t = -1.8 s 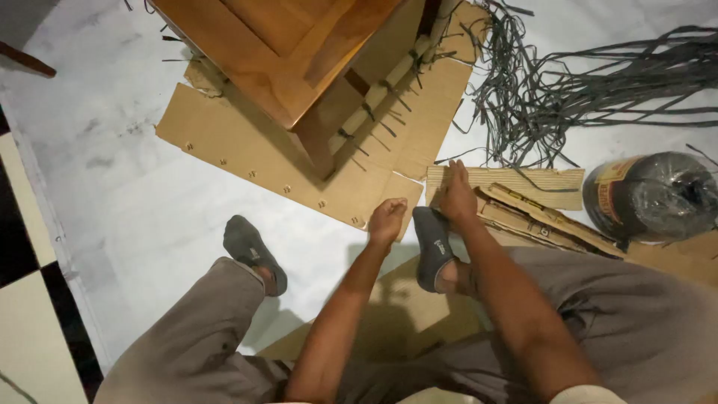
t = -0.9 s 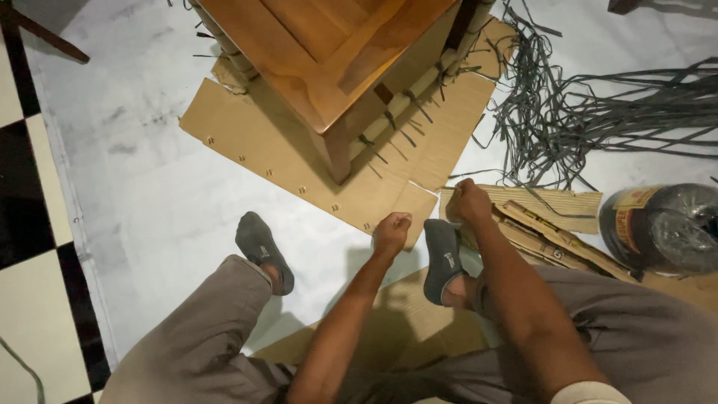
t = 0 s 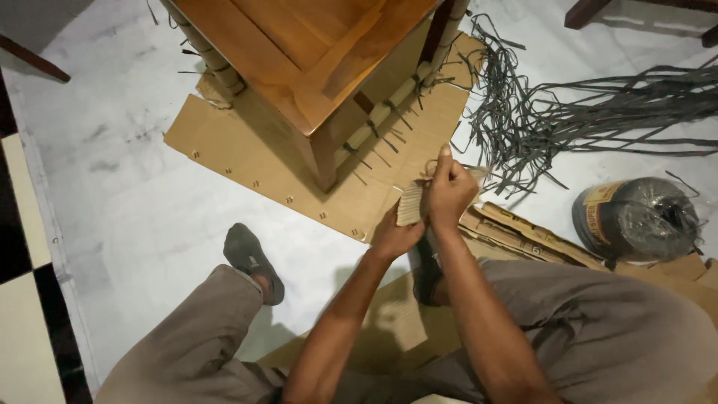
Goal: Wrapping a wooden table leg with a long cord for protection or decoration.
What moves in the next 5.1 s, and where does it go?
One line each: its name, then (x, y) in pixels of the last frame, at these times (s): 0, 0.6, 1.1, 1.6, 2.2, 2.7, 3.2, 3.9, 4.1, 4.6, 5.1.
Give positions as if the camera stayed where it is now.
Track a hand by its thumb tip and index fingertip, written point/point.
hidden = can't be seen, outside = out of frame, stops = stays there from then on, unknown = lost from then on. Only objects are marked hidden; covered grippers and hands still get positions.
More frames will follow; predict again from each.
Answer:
corrugated cardboard strip: (424, 199) (376, 158) (410, 157) (343, 169) (320, 156) (319, 157) (317, 165) (322, 161) (322, 161) (319, 158) (314, 143)
short black cord: hidden (435, 145) (423, 145) (412, 145) (412, 145) (412, 145) (422, 147) (355, 174) (366, 177) (349, 156) (341, 163)
left hand: (423, 225)/(414, 199) (384, 168)/(371, 161) (388, 168)/(358, 140) (317, 178)/(314, 169) (304, 162)/(285, 146) (333, 164)/(299, 144) (341, 173)/(289, 158) (344, 205)/(354, 205) (366, 220)/(370, 222) (318, 188)/(298, 165) (346, 147)/(293, 124)
right hand: (442, 147)/(430, 181) (409, 170)/(406, 158) (423, 179)/(415, 170) (362, 182)/(355, 161) (334, 168)/(340, 149) (354, 174)/(356, 157) (390, 197)/(396, 192) (364, 218)/(362, 222) (359, 188)/(352, 198) (357, 149)/(353, 142) (347, 152)/(336, 159)

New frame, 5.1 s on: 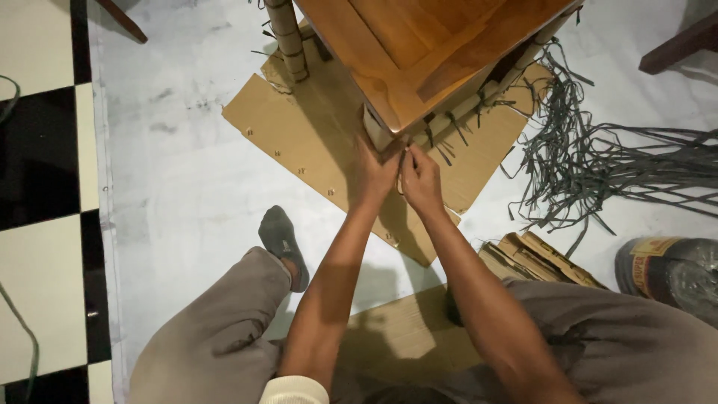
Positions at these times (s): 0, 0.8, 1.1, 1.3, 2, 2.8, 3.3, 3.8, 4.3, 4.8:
corrugated cardboard strip: (379, 139) (377, 137) (376, 146) (376, 153) (378, 150) (378, 143) stops
short black cord: (403, 163) (392, 155) (384, 155) (372, 152) (361, 141) (374, 143) (381, 147) stops
left hand: (409, 149)/(364, 117) (391, 161)/(379, 133) (388, 163)/(375, 140) (376, 157)/(375, 130) (359, 132)/(356, 126) (372, 143)/(371, 144) (383, 155)/(378, 155) (392, 170)/(390, 168) (376, 157)/(377, 161) (377, 155)/(377, 161)
right hand: (408, 154)/(396, 158) (389, 165)/(396, 149) (388, 163)/(391, 148) (379, 159)/(389, 133) (374, 148)/(388, 138) (403, 146)/(408, 148) (390, 155)/(390, 155) (384, 153)/(388, 155) (388, 158)/(388, 157) (383, 156)/(386, 165)

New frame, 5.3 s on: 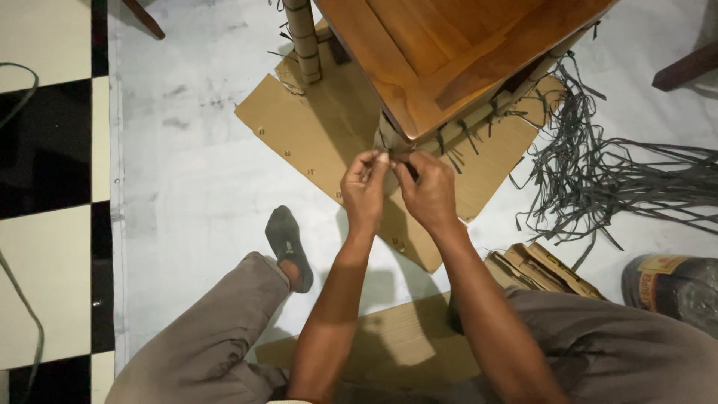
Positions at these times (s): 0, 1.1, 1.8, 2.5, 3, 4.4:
left hand: (385, 157)/(384, 154) (386, 174)/(384, 164) (370, 164)/(369, 163) (371, 168)/(368, 166) (392, 172)/(392, 168) (390, 162)/(392, 158)
right hand: (395, 165)/(398, 169) (395, 165)/(402, 175) (420, 159)/(421, 159) (409, 161)/(415, 159) (393, 166)/(395, 169) (403, 164)/(408, 161)

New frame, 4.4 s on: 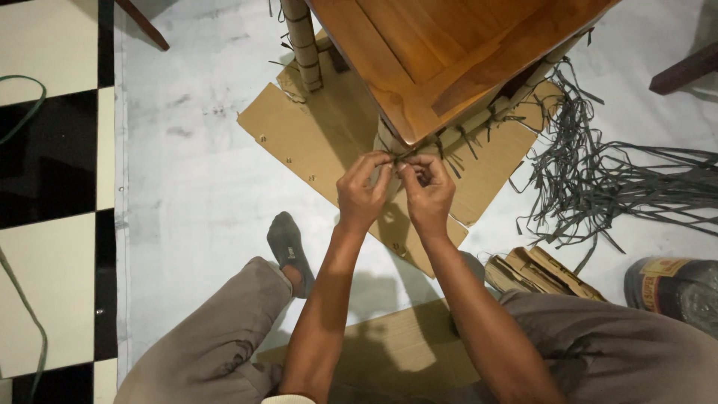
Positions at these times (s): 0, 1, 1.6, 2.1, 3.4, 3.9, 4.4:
short black cord: (396, 158) (391, 158) (392, 160) (389, 160) (388, 187) stops
left hand: (389, 163)/(391, 159) (388, 166)/(387, 161) (382, 157)/(382, 155) (374, 152)/(377, 150) (418, 253)/(418, 249) (455, 263)/(455, 260) (476, 254)/(481, 247)
right hand: (402, 165)/(406, 162) (396, 172)/(393, 171) (401, 175)/(402, 173) (397, 183)/(399, 183) (426, 249)/(424, 248) (460, 258)/(455, 256) (484, 256)/(480, 253)

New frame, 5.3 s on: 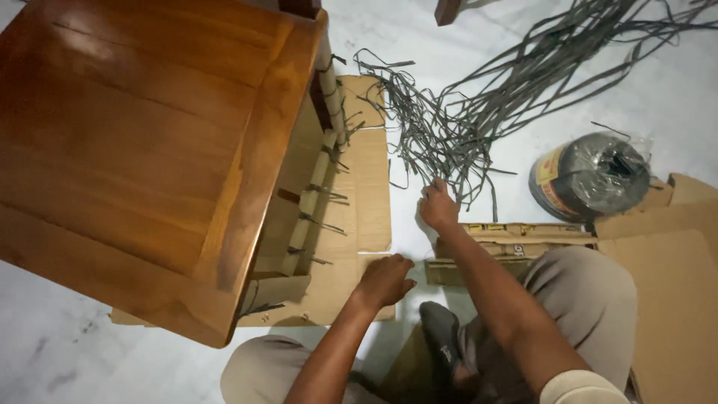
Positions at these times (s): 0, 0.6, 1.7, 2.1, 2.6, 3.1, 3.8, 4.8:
thin short black cord: hidden (412, 173) (387, 250) (413, 221) (391, 204) stops
short black cord: hidden hidden hidden hidden hidden hidden (401, 236) (327, 281)
left hand: (411, 282)/(409, 267) (397, 282)/(394, 267) (372, 238)/(381, 234) (420, 244)/(398, 224) (441, 276)/(439, 253) (418, 270)/(411, 250) (401, 257)/(396, 245) (306, 281)/(319, 274)
right hand: (424, 200)/(424, 195) (421, 206)/(420, 196) (422, 282)/(420, 281) (441, 266)/(436, 268) (444, 232)/(447, 224) (408, 192)/(414, 177) (411, 231)/(408, 226) (336, 282)/(340, 281)

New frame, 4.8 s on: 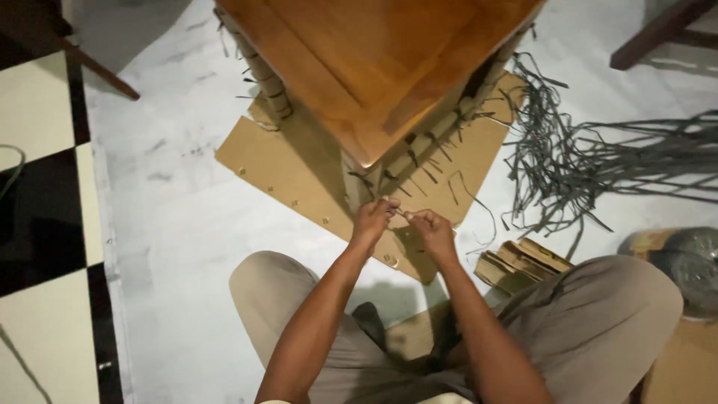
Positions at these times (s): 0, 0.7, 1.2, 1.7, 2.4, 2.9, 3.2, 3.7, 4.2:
short black cord: (402, 213) (388, 171) (382, 179) (384, 171) (364, 198) (365, 200) (366, 203) (361, 194) (361, 193)
left hand: (390, 201)/(399, 205) (325, 167)/(325, 154) (327, 180)/(331, 178) (354, 196)/(356, 195) (364, 203)/(365, 206) (366, 211)/(366, 209) (365, 216)/(370, 211) (355, 203)/(356, 203) (354, 222)/(358, 223)
right hand: (407, 219)/(410, 221) (391, 145)/(391, 150) (395, 163)/(392, 167) (387, 197)/(384, 196) (361, 225)/(358, 226) (370, 200)/(370, 195) (372, 201)/(371, 199) (369, 198)/(364, 193) (374, 199)/(369, 192)

